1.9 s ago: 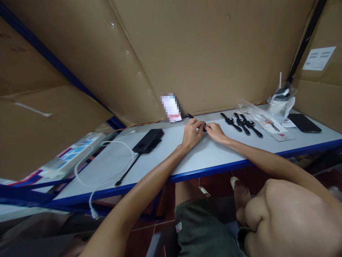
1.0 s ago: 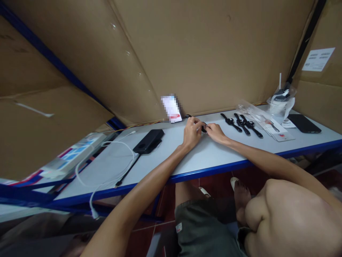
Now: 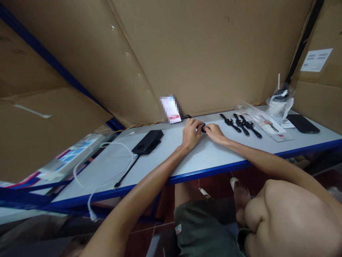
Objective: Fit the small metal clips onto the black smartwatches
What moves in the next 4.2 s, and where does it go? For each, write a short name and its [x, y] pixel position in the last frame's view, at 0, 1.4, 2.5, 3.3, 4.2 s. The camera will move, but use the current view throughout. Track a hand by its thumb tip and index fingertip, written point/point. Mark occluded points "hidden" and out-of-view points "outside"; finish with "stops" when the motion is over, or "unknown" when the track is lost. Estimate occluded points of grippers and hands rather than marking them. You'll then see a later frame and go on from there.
left hand: [200, 126]/[204, 124] [199, 126]/[204, 124] [200, 127]/[205, 127] [193, 125]/[197, 120] [201, 122]/[200, 126]

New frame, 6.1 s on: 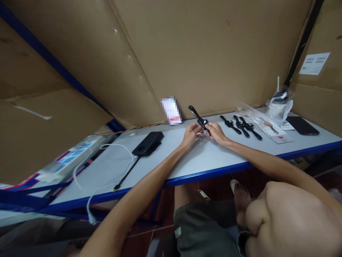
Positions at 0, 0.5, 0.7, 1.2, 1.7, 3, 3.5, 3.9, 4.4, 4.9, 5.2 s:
left hand: [203, 126]/[201, 128] [204, 125]/[200, 128] [203, 125]/[200, 128] [204, 127]/[203, 123] [202, 128]/[204, 125] [195, 123]/[196, 119] [198, 122]/[199, 125] [201, 124]/[199, 127] stops

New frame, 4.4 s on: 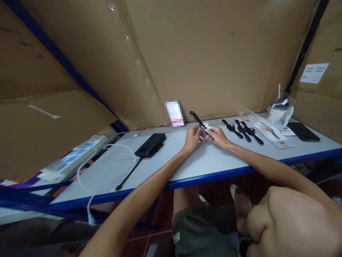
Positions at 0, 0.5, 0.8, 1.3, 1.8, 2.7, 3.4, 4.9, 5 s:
black smartwatch: [204, 127] [204, 127] [203, 127] [209, 130] [224, 126] [226, 130] stops
black smartwatch: [251, 132] [251, 132] [251, 132] [251, 132] [251, 132] [251, 132] [256, 125] [204, 134] [202, 132]
right hand: [206, 130]/[207, 135] [206, 129]/[207, 134] [207, 129]/[207, 134] [212, 135]/[214, 132] [228, 132]/[226, 127] [257, 139]/[257, 140] [258, 136]/[257, 137] [208, 139]/[212, 140] [205, 137]/[208, 139]

